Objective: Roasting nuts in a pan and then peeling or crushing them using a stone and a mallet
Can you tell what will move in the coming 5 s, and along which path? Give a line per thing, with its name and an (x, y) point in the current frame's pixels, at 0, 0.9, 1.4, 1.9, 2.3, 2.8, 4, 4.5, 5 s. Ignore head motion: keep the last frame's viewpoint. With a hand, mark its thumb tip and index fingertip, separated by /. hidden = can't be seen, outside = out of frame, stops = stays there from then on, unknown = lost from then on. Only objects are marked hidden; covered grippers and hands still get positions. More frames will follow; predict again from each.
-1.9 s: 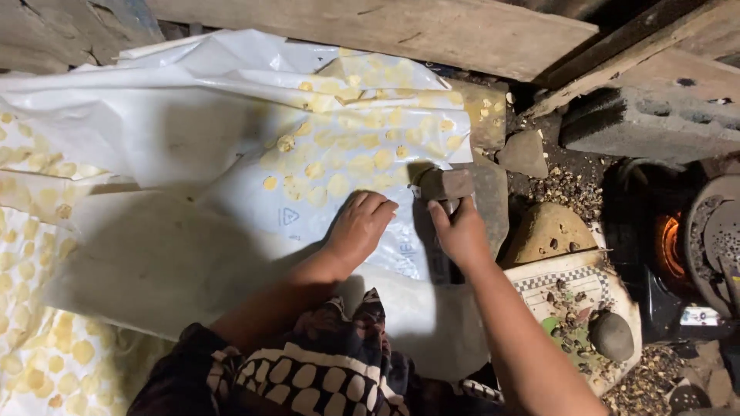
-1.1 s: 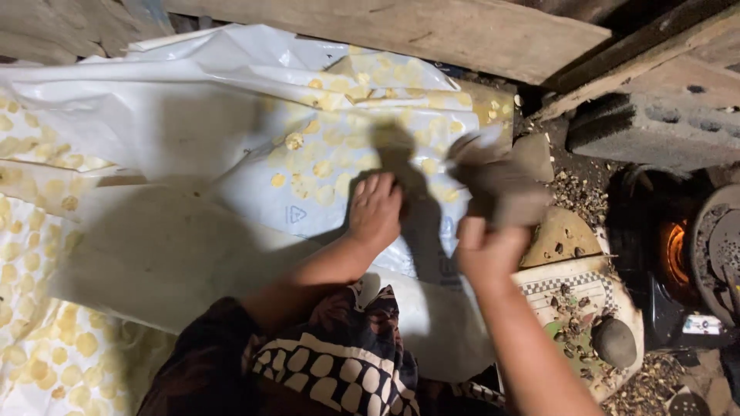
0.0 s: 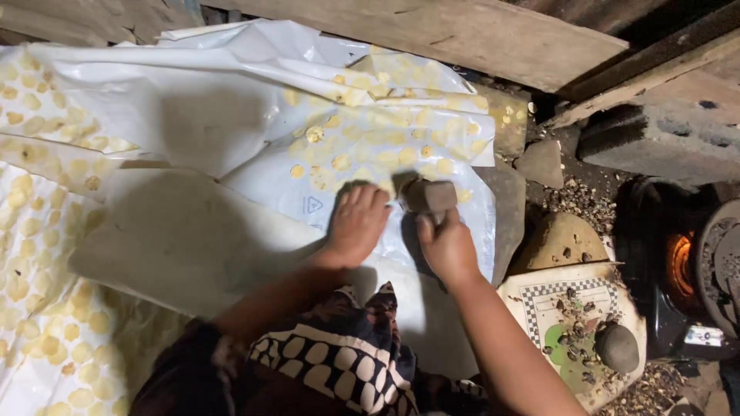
wooden-handled mallet: (435, 206) (428, 208) (447, 214) (429, 199) (477, 178) (395, 203) (371, 193) (364, 196) (356, 196)
left hand: (385, 210)/(382, 206) (375, 215)/(373, 214) (376, 212)/(371, 205) (350, 224)/(355, 218) (371, 208)/(368, 183) (344, 232)/(343, 229) (318, 218)/(313, 197) (314, 217)/(315, 197) (309, 218)/(312, 198)
right hand: (435, 217)/(456, 208) (419, 218)/(439, 215) (418, 225)/(425, 246) (412, 217)/(434, 220) (449, 207)/(467, 189) (388, 220)/(411, 214) (361, 218)/(386, 209) (357, 217)/(381, 208) (354, 222)/(376, 216)

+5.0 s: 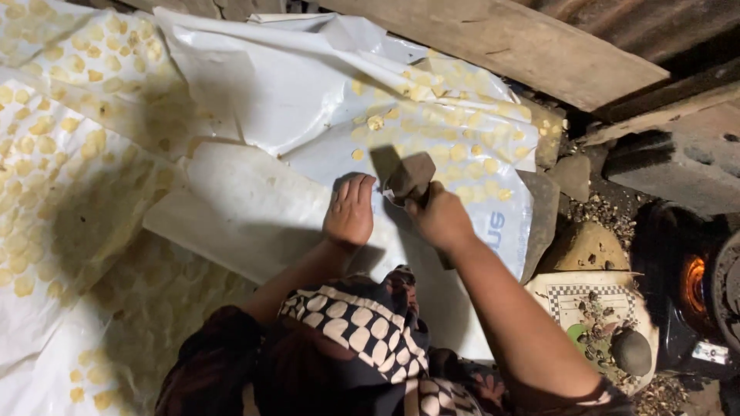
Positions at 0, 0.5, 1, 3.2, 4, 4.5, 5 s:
wooden-handled mallet: (414, 185) (446, 224) (504, 273) (487, 225) (491, 241) stops
white plastic sheet with blue lettering: (393, 210) (393, 210) (413, 199) (409, 186) stops
left hand: (368, 200)/(374, 183) (364, 204)/(373, 185) (403, 89)/(402, 112) unknown
right hand: (410, 208)/(428, 205) (440, 245)/(458, 238) (492, 285)/(510, 284) (472, 242)/(489, 234) outside/(737, 368) outside outside

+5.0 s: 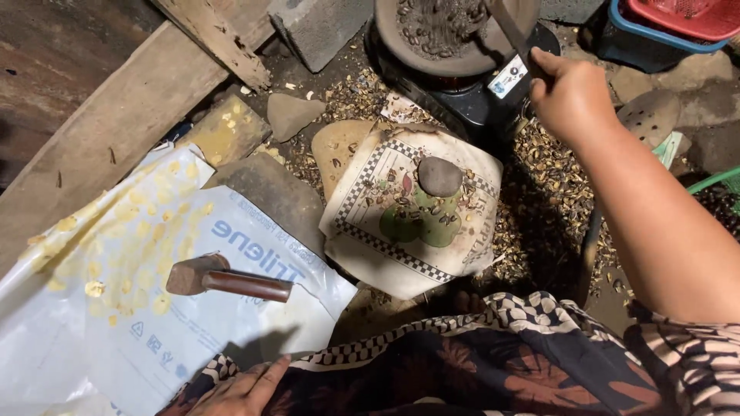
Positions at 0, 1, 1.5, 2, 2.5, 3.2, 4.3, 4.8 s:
perforated metal skimmer with wooden handle: (499, 14) outside (485, 22) (493, 10) (484, 19) (474, 31) (487, 35) (487, 35)
round grey stone: (439, 176) (439, 176) (439, 176) (439, 176) (439, 176) (439, 176) (506, 156) (567, 129)
apple-print cloth with checkered border: (414, 211) (414, 211) (414, 211) (414, 211) (414, 211) (414, 211) (429, 213) (457, 198)
left hand: outside/(288, 355) (295, 406)/(285, 352) (292, 403)/(284, 354) (289, 399)/(280, 354) (295, 385)/(284, 355) (303, 409)/(298, 349) (382, 210)/(375, 206) (424, 182)/(435, 147)
right hand: (541, 82)/(536, 52) (554, 78)/(551, 37) (519, 80)/(513, 63) (528, 77)/(527, 54) (547, 101)/(537, 73) (521, 84)/(515, 69) (519, 151)/(496, 131) (562, 152)/(563, 98)

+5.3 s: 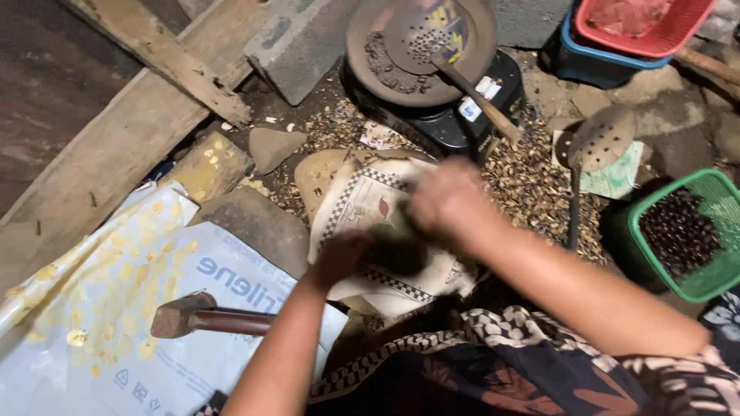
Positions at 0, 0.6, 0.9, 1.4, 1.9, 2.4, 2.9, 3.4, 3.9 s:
perforated metal skimmer with wooden handle: (443, 65) (462, 15) (444, 36) (437, 41) (436, 64) (435, 71) (427, 59) (426, 67) (437, 72)
round grey stone: (422, 210) (403, 251) stops
small batch of roasted nuts: hidden hidden hidden hidden hidden (399, 46) (421, 28) (410, 53) (419, 55)
left hand: (380, 229)/(369, 234) (375, 230)/(368, 228) (376, 231)/(369, 229) (380, 230)/(370, 229) (379, 230)/(368, 228) (374, 237)/(368, 224) (374, 237)/(367, 224) (373, 236)/(367, 226) (383, 208)/(385, 222)
right hand: (434, 198)/(421, 184) (496, 107)/(491, 72) (488, 120)/(480, 86) (475, 133)/(471, 100) (472, 132)/(465, 109) (492, 123)/(479, 106) (494, 118)/(495, 104) (494, 120)/(495, 109) (508, 128)/(509, 117)

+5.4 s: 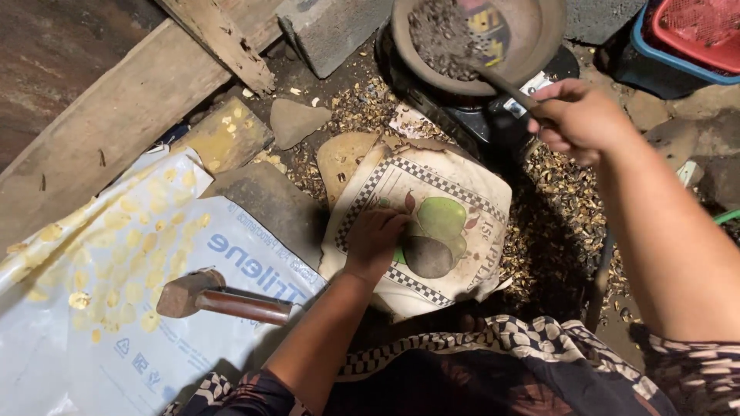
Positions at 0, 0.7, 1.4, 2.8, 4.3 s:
perforated metal skimmer with wooden handle: (486, 73) (525, 54) stops
round grey stone: (428, 257) (428, 257) (415, 227) (406, 200) (381, 202)
left hand: (400, 224)/(410, 218) (400, 226)/(403, 220) (392, 228)/(392, 219) (372, 225)/(369, 215) (375, 236)/(354, 205)
right hand: (535, 108)/(531, 104) (515, 122)/(503, 146) (411, 247)/(409, 220) (397, 213)/(401, 189) (372, 216)/(377, 191)

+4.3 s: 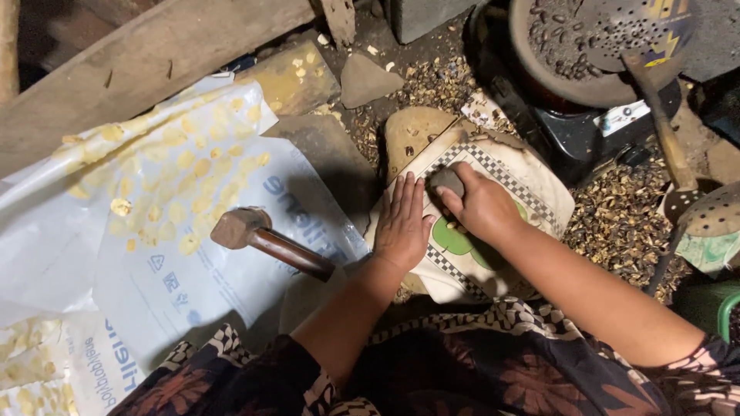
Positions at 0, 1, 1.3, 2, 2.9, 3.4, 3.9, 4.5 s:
round grey stone: (447, 185) (485, 198) stops
small batch of roasted nuts: (457, 224) (457, 224) (457, 224) (457, 213) (432, 220) (411, 220) (437, 221) hidden
left hand: (432, 217)/(421, 182) (443, 201)/(446, 192) (434, 199)/(441, 190) (481, 217)/(469, 206) (435, 203)/(439, 203) (414, 190)/(425, 197) (434, 200)/(454, 197) (443, 239)/(472, 217)
right hand: (440, 196)/(450, 173) (467, 96)/(472, 97) (472, 96)/(478, 93) (475, 201)/(473, 209) (449, 242)/(451, 227) (464, 231)/(467, 215) (501, 249)/(499, 236) (505, 266)/(509, 256)

